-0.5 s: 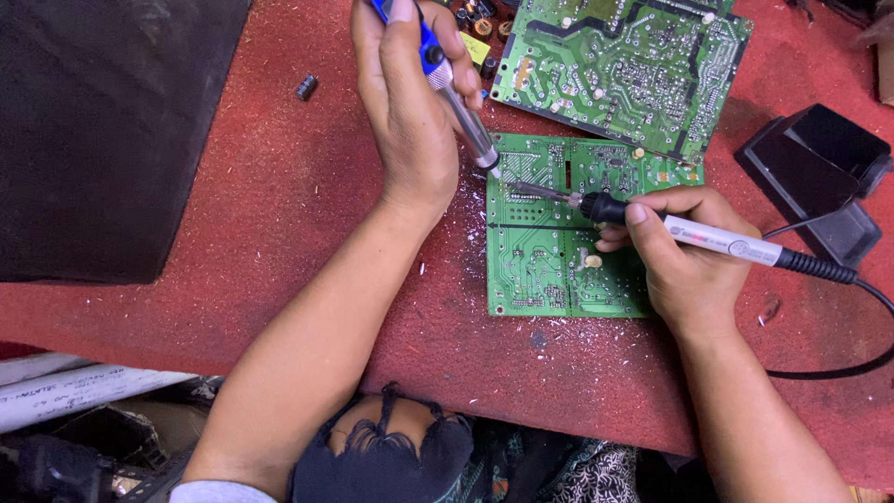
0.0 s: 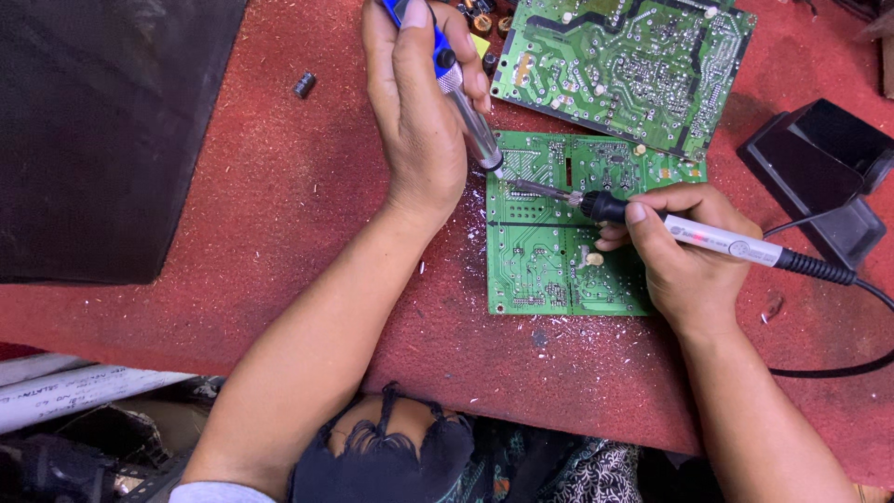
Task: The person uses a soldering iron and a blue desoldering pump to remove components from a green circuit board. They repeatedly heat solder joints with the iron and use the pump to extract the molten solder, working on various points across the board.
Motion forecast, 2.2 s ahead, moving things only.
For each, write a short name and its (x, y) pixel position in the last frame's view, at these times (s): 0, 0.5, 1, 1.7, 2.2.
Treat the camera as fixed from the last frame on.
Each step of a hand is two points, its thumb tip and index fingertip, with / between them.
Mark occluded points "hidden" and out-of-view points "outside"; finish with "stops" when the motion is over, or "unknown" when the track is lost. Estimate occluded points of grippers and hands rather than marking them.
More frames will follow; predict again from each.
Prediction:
blue desoldering pump: (450, 80) (453, 81) (466, 86) (437, 20) (418, 95)
white and black soldering iron: (680, 229) (683, 225) (686, 217) (748, 197) (690, 218)
left hand: (416, 10)/(444, 30) (421, 15)/(451, 39) (440, 26)/(468, 45) (472, 15)/(479, 16) outside/(382, 6)
right hand: (632, 201)/(642, 208) (638, 196)/(645, 206) (642, 190)/(647, 203) (721, 164)/(721, 179) (645, 193)/(653, 200)

